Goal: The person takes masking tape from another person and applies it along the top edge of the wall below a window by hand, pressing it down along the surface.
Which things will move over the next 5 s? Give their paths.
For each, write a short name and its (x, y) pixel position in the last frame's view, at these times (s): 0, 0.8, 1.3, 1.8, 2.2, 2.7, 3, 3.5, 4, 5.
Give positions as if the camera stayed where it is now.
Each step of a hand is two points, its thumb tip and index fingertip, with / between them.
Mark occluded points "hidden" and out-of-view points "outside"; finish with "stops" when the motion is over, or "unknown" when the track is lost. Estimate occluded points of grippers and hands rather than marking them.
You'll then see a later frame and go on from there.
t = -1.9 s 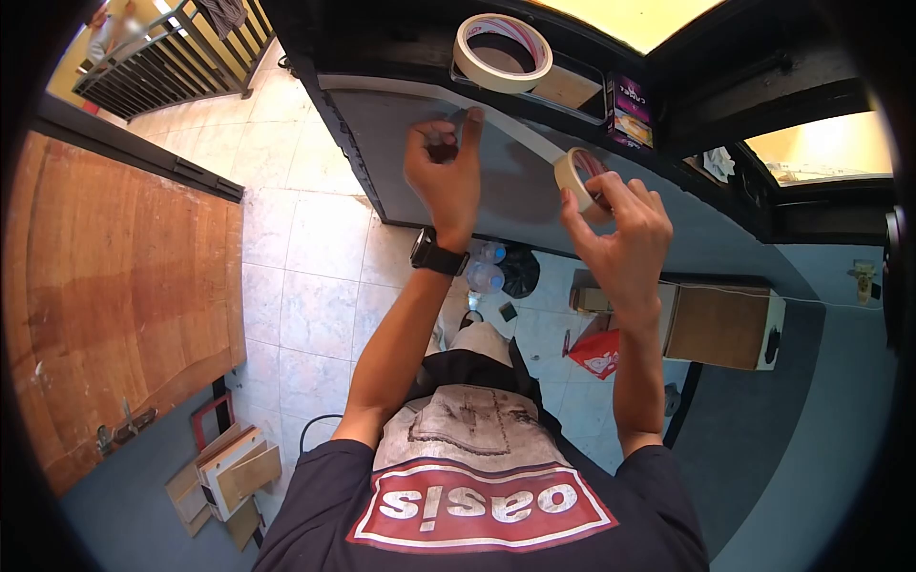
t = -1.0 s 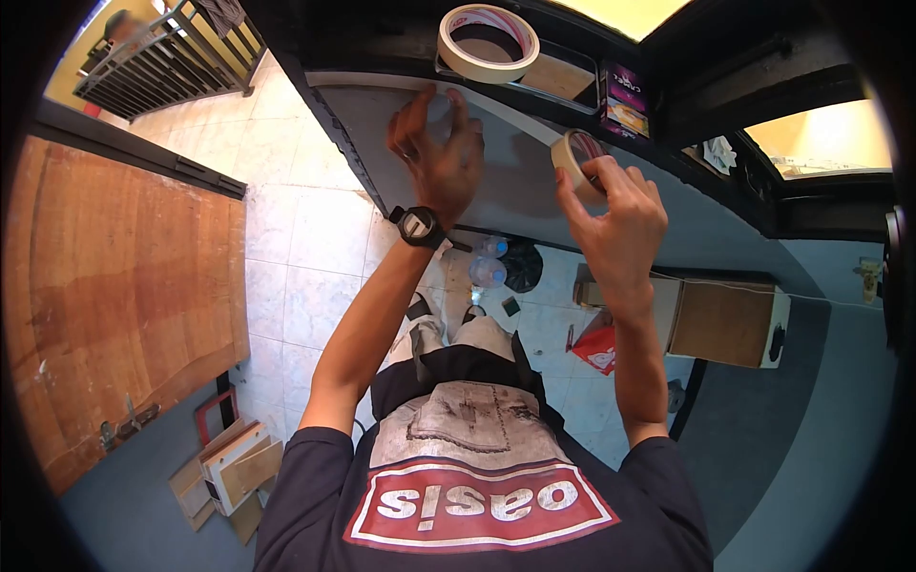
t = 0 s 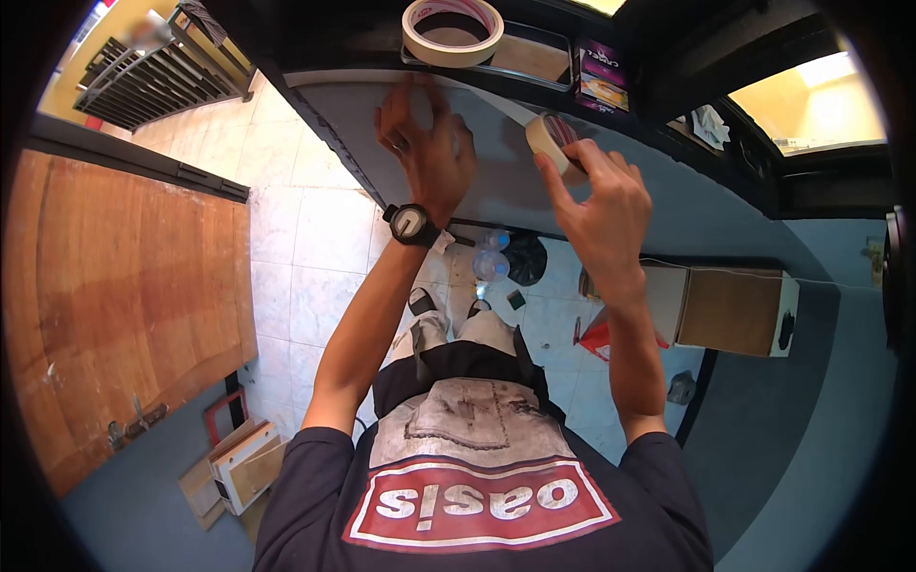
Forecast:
beige masking tape roll: (555, 147) (556, 153) (579, 142) (576, 135) (581, 154) (586, 157) (594, 161) (609, 159) (610, 169) (625, 170)
left hand: (456, 124)/(438, 80) (468, 136)/(470, 83) (470, 139)/(480, 85) (479, 143)/(497, 89) (484, 145)/(513, 93) (493, 148)/(520, 95) (500, 151)/(524, 95) (505, 152)/(529, 95) (518, 155)/(546, 99) (490, 146)/(497, 107)
right hand: (545, 160)/(567, 160) (546, 174)/(566, 176) (554, 152)/(552, 124) (559, 141)/(554, 112) (565, 149)/(583, 148) (567, 162)/(589, 165) (579, 160)/(601, 170) (590, 164)/(609, 167) (602, 175)/(619, 175) (607, 160)/(618, 143)

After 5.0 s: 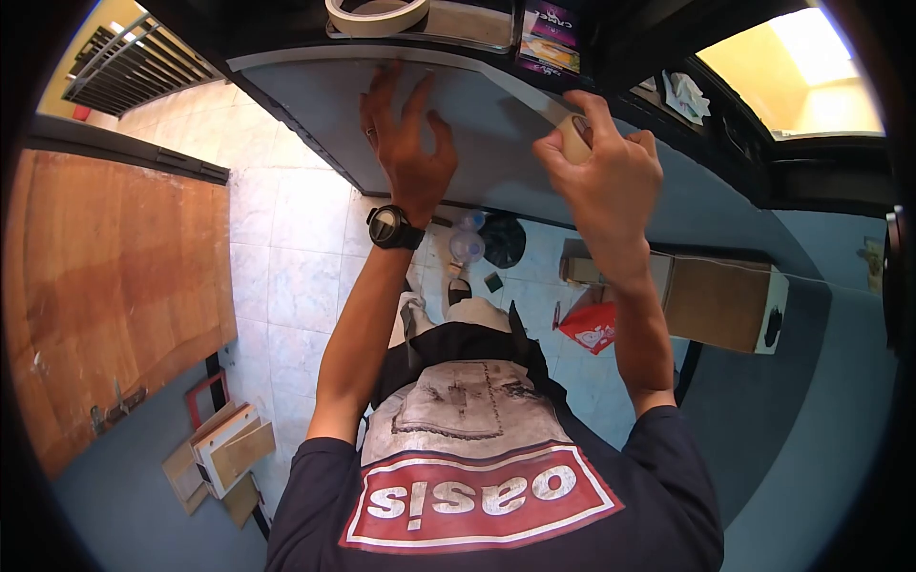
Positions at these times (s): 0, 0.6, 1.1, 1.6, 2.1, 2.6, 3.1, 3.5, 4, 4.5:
beige masking tape roll: (575, 139) (555, 148) (566, 150) (577, 122) (578, 119) (578, 118) (588, 125) (588, 124) (584, 121) (595, 133)
left hand: (431, 118)/(434, 76) (441, 105)/(453, 71) (442, 106)/(458, 65) (451, 121)/(472, 75) (450, 119)/(471, 73) (459, 118)/(469, 71) (477, 128)/(494, 76) (473, 129)/(497, 76) (475, 123)/(504, 79) (490, 122)/(518, 80)
right hand: (553, 127)/(568, 109) (534, 125)/(542, 125) (536, 129)/(542, 133) (550, 99)/(565, 107) (553, 97)/(563, 104) (555, 96)/(567, 105) (568, 105)/(583, 106) (572, 107)/(574, 113) (569, 106)/(573, 111) (573, 111)/(583, 111)

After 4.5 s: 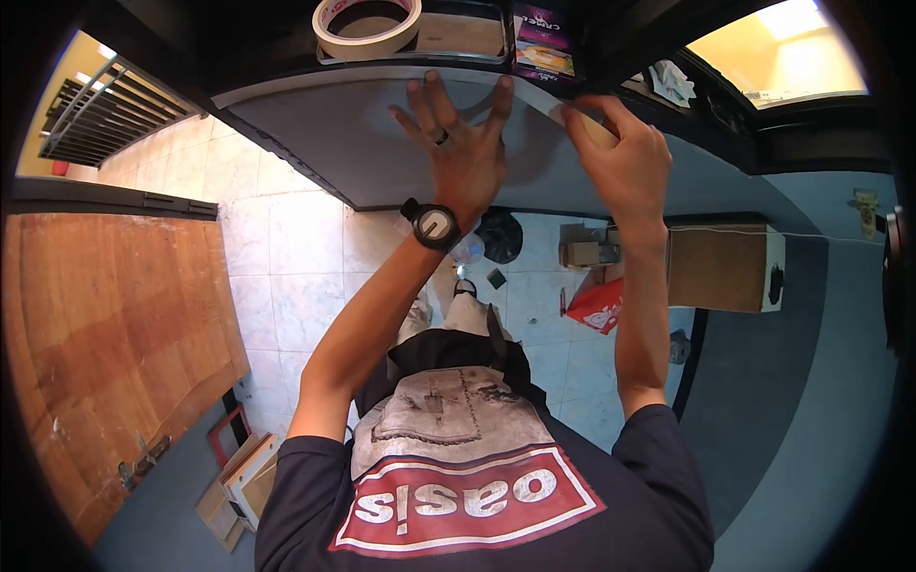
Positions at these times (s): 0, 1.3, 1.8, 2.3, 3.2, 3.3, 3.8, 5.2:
left hand: (486, 130)/(512, 86) (478, 396)/(481, 396) unknown
right hand: (571, 113)/(579, 111) (578, 105)/(580, 85) unknown

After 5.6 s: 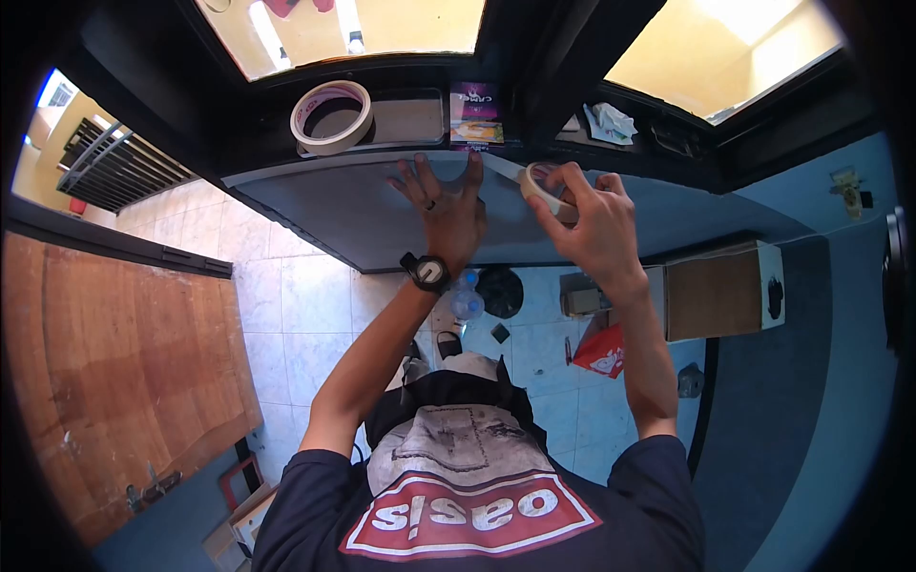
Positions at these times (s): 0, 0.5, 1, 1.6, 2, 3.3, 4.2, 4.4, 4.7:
beige masking tape roll: (548, 192) (560, 187) (563, 178) (562, 180) (570, 187) (608, 190) (599, 193) (596, 190) (592, 186)
left hand: (466, 195)/(482, 157) (482, 195)/(491, 155) (491, 200)/(496, 154) (504, 197)/(515, 157) (505, 200)/(516, 156) (532, 195)/(536, 152) (533, 199)/(532, 158) stops
right hand: (537, 200)/(554, 187) (546, 174)/(552, 167) (550, 165)/(559, 168) (549, 169)/(562, 169) (559, 178)/(574, 172) (583, 189)/(602, 187) (587, 189)/(595, 165) (582, 184)/(588, 164) (586, 178)/(588, 181)

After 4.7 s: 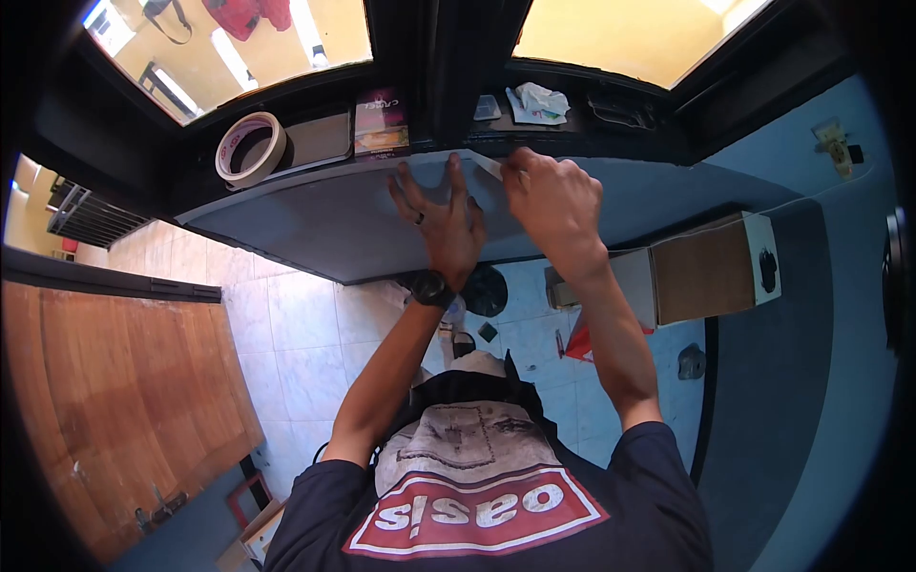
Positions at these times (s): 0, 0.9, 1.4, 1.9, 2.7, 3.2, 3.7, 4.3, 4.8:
left hand: (468, 203)/(459, 159) (462, 197)/(445, 156) (476, 198)/(460, 155) (482, 204)/(477, 154) (486, 196)/(481, 148) (484, 204)/(474, 156) (483, 202)/(475, 154) (486, 198)/(474, 151) (486, 202)/(488, 154)
right hand: (511, 167)/(518, 170) (513, 152)/(524, 156) (514, 152)/(526, 160) (514, 158)/(534, 156) (520, 157)/(531, 161) (519, 165)/(528, 170) (524, 157)/(535, 162) stops

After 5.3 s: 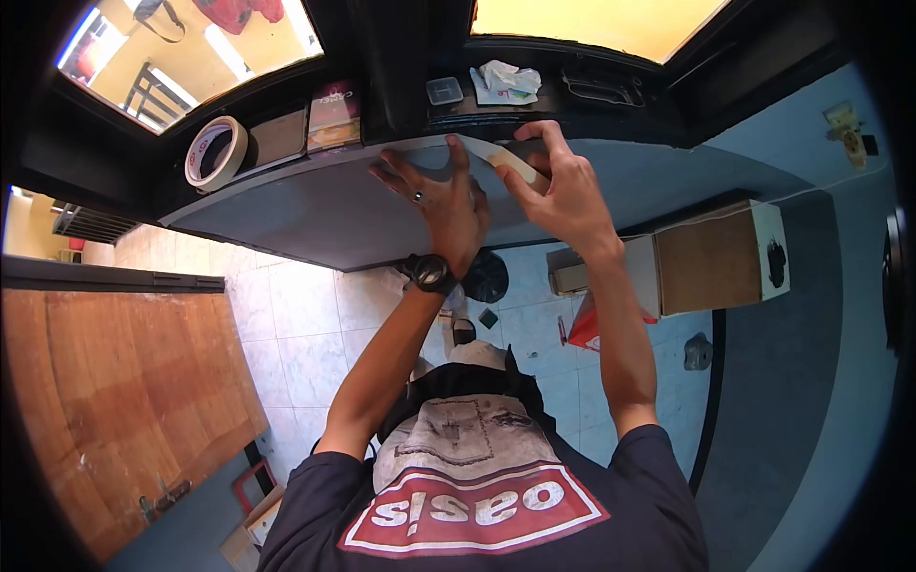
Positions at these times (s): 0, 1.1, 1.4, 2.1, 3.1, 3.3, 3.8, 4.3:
beige masking tape roll: (522, 170) (548, 151) (543, 148) (542, 145) (569, 163) (566, 156) (594, 161) (619, 165)
left hand: (471, 182)/(458, 131) (468, 182)/(458, 132) (486, 179)/(459, 129) (502, 205)/(500, 154) (509, 190)/(510, 141) stops
right hand: (505, 168)/(520, 143) (532, 139)/(544, 144) (531, 135)/(545, 141) (530, 134)/(544, 141) (551, 159)/(568, 157) (544, 151)/(561, 155) (580, 161)/(595, 161) (604, 173)/(622, 169)

